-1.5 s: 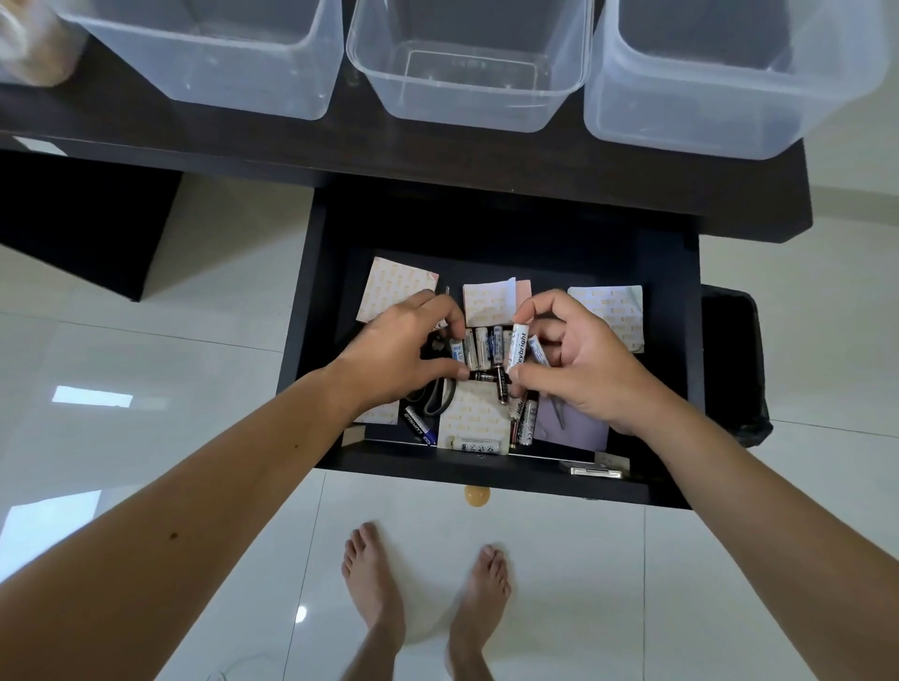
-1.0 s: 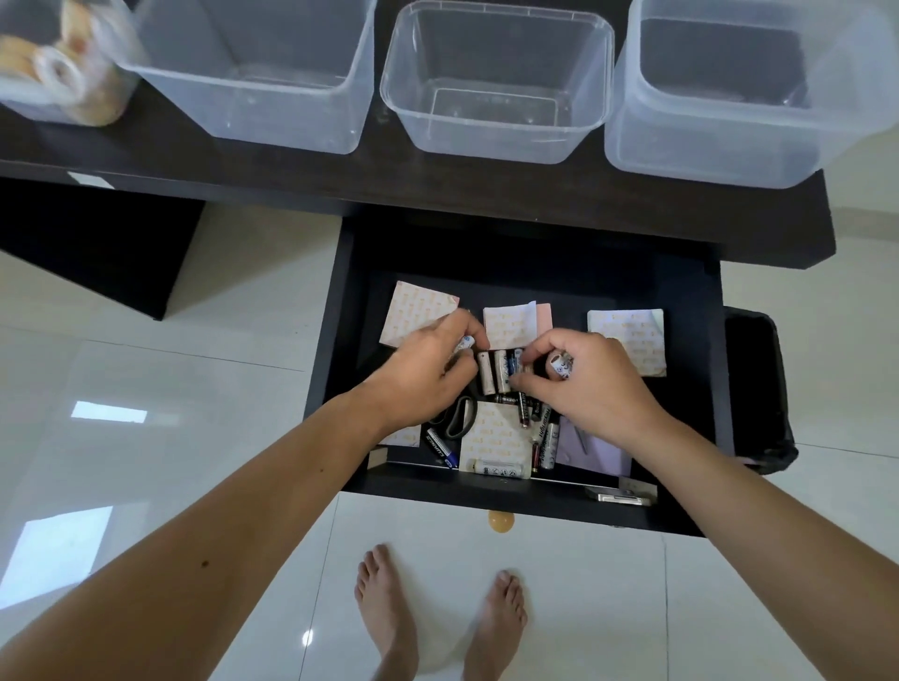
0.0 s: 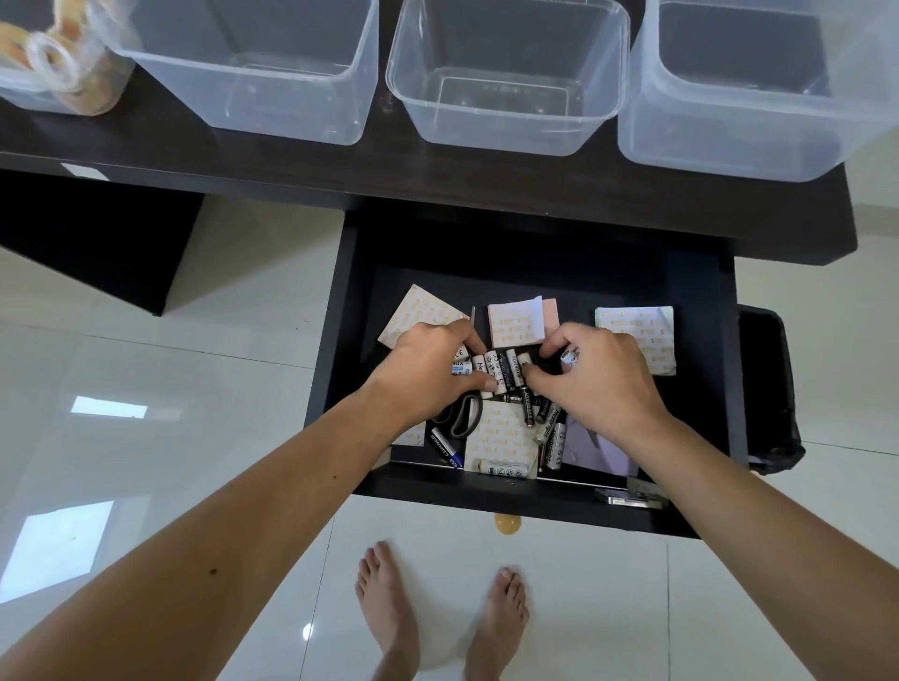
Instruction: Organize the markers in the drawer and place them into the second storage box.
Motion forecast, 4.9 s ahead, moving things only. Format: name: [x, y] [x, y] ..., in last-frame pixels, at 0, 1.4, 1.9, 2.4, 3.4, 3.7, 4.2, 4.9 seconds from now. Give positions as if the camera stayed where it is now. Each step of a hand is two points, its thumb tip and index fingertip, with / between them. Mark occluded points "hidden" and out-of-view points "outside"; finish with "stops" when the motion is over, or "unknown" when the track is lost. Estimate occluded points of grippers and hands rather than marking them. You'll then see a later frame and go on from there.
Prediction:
bunch of small markers: [461, 362] [449, 337] [455, 359] [462, 366] [466, 357] [465, 358] [480, 370] [489, 383]
bunch of small markers: [569, 357] [559, 366] [568, 358] [547, 364] [585, 367] [594, 379] [573, 396] [597, 403]
left hand: [496, 381]/[477, 348] [487, 340]/[482, 343] [487, 381]/[486, 354] [490, 373]/[478, 353] [482, 369]/[500, 356] [497, 376]/[486, 367] [499, 379]/[499, 369] [510, 398]/[518, 386]
right hand: [527, 365]/[541, 356] [517, 376]/[531, 372] [520, 368]/[534, 364] [508, 370]/[513, 372] [545, 391]/[561, 381] [546, 409]/[570, 394] [528, 427]/[541, 408] [546, 425]/[554, 418]

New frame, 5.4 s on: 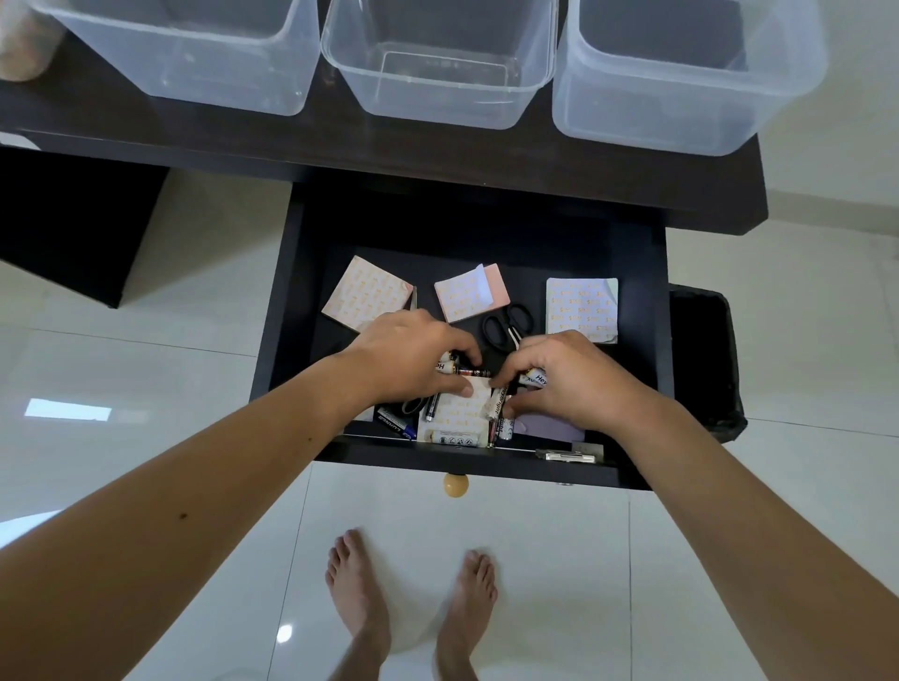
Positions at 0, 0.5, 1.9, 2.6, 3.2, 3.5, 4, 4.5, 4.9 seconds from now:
bunch of small markers: [447, 364] [450, 363] [422, 376] [412, 355] [426, 345] [414, 359] [434, 406] [435, 409] [428, 396]
bunch of small markers: [532, 378] [538, 356] [529, 364] [543, 393] [537, 375] [536, 381] [527, 390] [523, 383] [526, 367]
left hand: [474, 387]/[478, 358] [475, 384]/[467, 362] [441, 406]/[453, 372] [448, 385]/[433, 365] [432, 361]/[450, 360] [450, 390]/[445, 381] [458, 438]/[473, 422] [459, 438]/[465, 432] [464, 419]/[462, 419]
right hand: [501, 415]/[490, 386] [503, 366]/[515, 354] [503, 379]/[495, 366] [506, 434]/[513, 408] [499, 364]/[493, 369] [508, 404]/[508, 397] [498, 426]/[495, 407] [489, 414]/[495, 397] [496, 393]/[489, 377]

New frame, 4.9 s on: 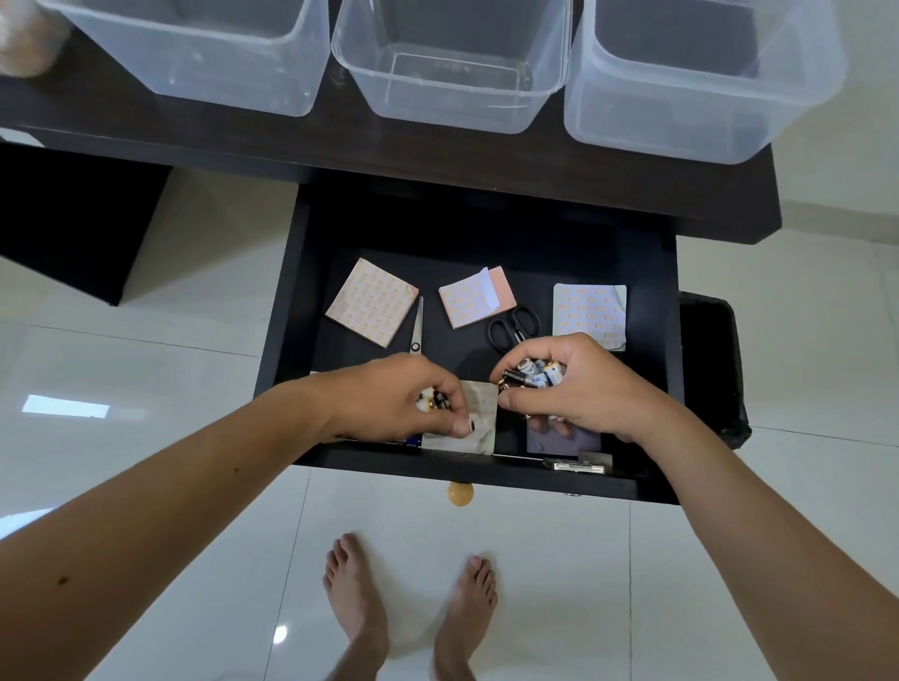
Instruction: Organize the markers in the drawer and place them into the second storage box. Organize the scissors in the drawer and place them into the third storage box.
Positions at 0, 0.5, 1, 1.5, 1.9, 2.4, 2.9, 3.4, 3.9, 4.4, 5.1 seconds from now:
bunch of small markers: [434, 402] [340, 316] [307, 302] [302, 299] [332, 307] [172, 124] outside outside [198, 39] stops
bunch of small markers: [534, 374] [462, 386] [426, 417] [450, 404] [505, 316] [338, 85] outside outside [265, 40] stops
black-handled scissors: [518, 336] [518, 336] [518, 336] [518, 336] [518, 336] [518, 336] [518, 336] [518, 336] [518, 336] [518, 336] [529, 350]
left hand: [471, 427]/[468, 426] [377, 326]/[399, 297] [338, 300]/[357, 285] [333, 296]/[355, 283] [363, 302]/[380, 283] [214, 101]/[229, 79] outside outside outside [336, 180]/[319, 142] [445, 359]/[410, 341]
right hand: [503, 400]/[496, 383] [431, 424]/[423, 405] [397, 433]/[395, 421] [411, 428]/[421, 426] [467, 335]/[462, 323] [257, 94]/[270, 73] outside outside outside [447, 123]/[454, 82] [519, 354]/[535, 307]

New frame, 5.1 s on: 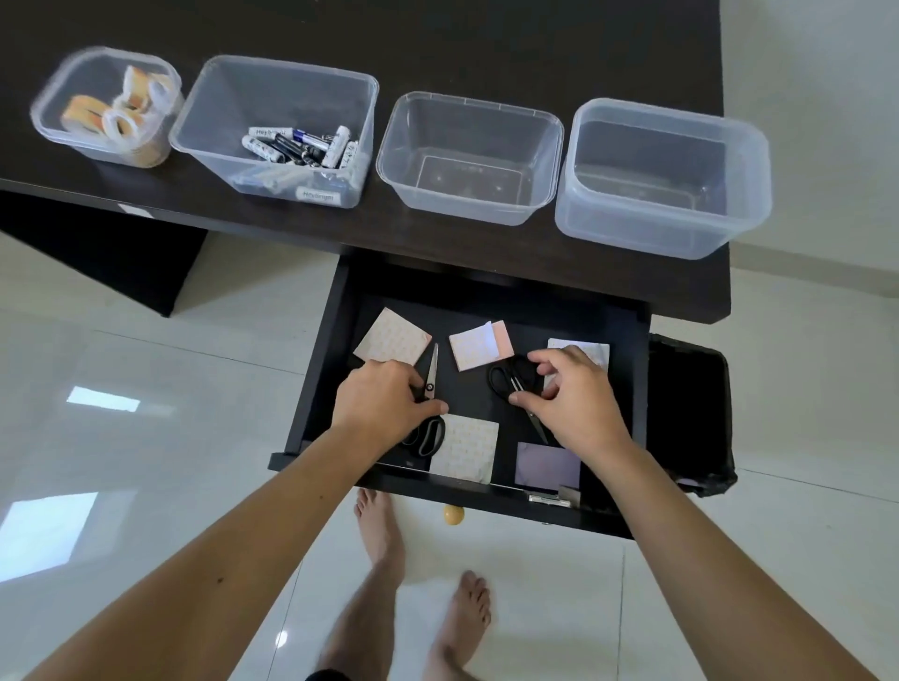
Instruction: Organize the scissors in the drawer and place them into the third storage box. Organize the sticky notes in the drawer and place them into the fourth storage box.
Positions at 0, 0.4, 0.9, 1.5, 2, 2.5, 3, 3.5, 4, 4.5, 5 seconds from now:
black-handled scissors: [428, 400] [430, 396] [439, 381] [411, 346] [281, 242] [269, 99] [391, 83] [473, 142] [460, 178] stops
black-handled scissors: [523, 393] [522, 395] [528, 379] [513, 360] [404, 227] [398, 72] [449, 171] stops
left hand: [449, 397]/[421, 379] [440, 394]/[427, 392] [449, 387]/[432, 379] [412, 348]/[398, 342] [261, 239]/[258, 224] [235, 66]/[235, 51] [374, 53]/[384, 37] [463, 110]/[470, 93] [456, 147]/[453, 110] [419, 392]/[423, 354] [473, 366]/[480, 339]
right hand: [512, 397]/[530, 356] [507, 399]/[527, 356] [513, 395]/[530, 361] [500, 360]/[506, 353] [379, 216]/[386, 203] [367, 50]/[372, 47] [449, 144]/[447, 120] [592, 90]/[592, 52] [570, 197]/[573, 159] [528, 397]/[528, 366] [480, 453]/[483, 423]

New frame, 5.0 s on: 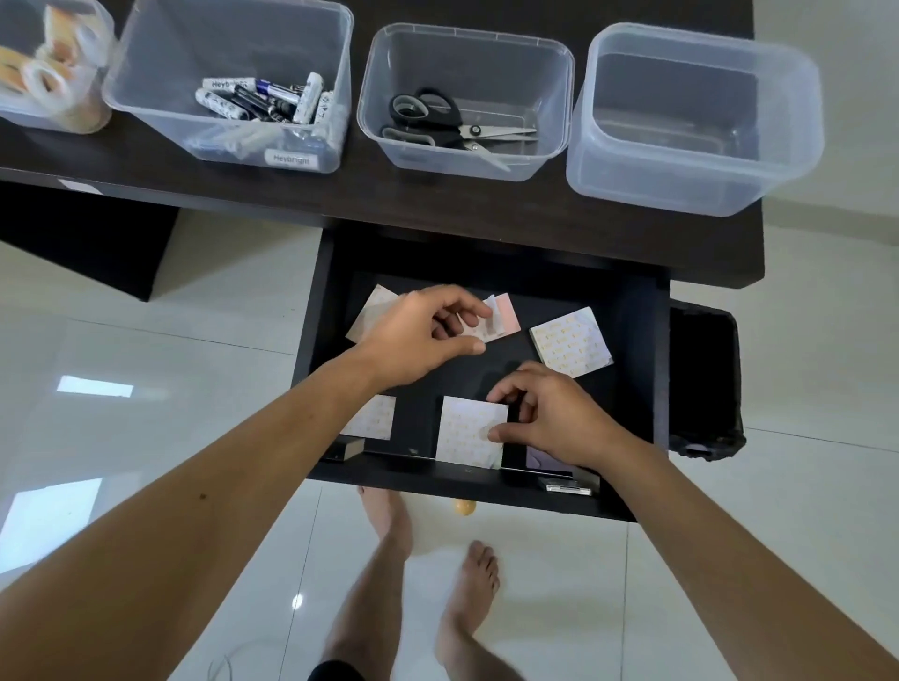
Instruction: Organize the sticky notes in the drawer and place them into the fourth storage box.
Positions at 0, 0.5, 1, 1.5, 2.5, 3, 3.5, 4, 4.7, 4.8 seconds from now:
square patterned sticky note pad: [471, 433] [473, 433] [478, 432] [478, 432] [503, 400] [466, 357] [446, 365] [283, 327] [298, 330] [297, 331]
green-edged square sticky note pad: [572, 344] [572, 344] [571, 344] [559, 347] [431, 348] [422, 361] [437, 370] [272, 336] [288, 339] [287, 340]
pink square sticky note pad: [375, 315] [375, 315] [375, 315] [375, 315] [375, 315] [375, 315] [375, 315] [385, 326] [392, 328] [395, 331]
left hand: [478, 347]/[485, 317] [552, 328]/[558, 292] [562, 342]/[575, 303] [550, 348]/[560, 313] [440, 323]/[458, 311] [432, 333]/[438, 315] [433, 396]/[436, 329] [272, 364]/[255, 294] [287, 369]/[273, 297] [289, 370]/[274, 298]
right hand: [489, 438]/[491, 405] [492, 439]/[491, 408] [497, 439]/[499, 426] [496, 438]/[498, 425] [521, 387]/[512, 377] [485, 351]/[490, 329] [469, 353]/[470, 330] [386, 332]/[411, 287] [398, 330]/[399, 307] [400, 329]/[403, 306]

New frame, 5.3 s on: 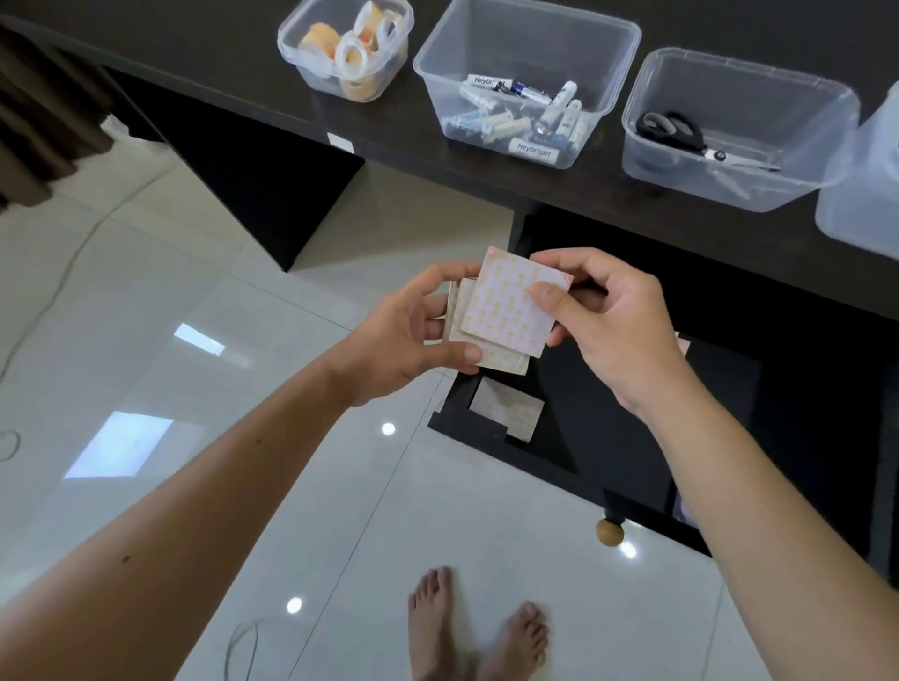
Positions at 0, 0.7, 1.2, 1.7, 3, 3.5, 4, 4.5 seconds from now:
square patterned sticky note pad: [487, 337] [489, 337] [487, 335] [546, 339] [582, 401] [584, 400] [592, 388] [593, 392]
green-edged square sticky note pad: [482, 340] [486, 341] [484, 337] [542, 341] [579, 404] [580, 403] [589, 392] [590, 395]
pink square sticky note pad: [515, 302] [494, 327] [492, 325] [554, 329] [586, 388] [587, 388] [596, 378] [599, 384]
small patterned sticky note pad: [507, 407] [507, 407] [510, 410] [710, 327] [606, 387] [609, 387] [608, 368] [607, 371]
small pink sticky note pad with curled sheet: [683, 345] [683, 345] [683, 345] [683, 345] [647, 348] [707, 343] [621, 359] [620, 363]
left hand: [473, 363]/[480, 279] [477, 382]/[473, 292] [475, 383]/[473, 290] [532, 385]/[538, 290] [576, 416]/[595, 356] [578, 417]/[598, 357] [587, 397]/[599, 327] [580, 400]/[601, 334]
right hand: [537, 290]/[533, 265] [537, 419]/[537, 394] [525, 425]/[537, 407] [768, 326]/[755, 308] [649, 353]/[673, 326] [713, 356]/[733, 341] [638, 359]/[650, 336] [685, 431]/[681, 403]

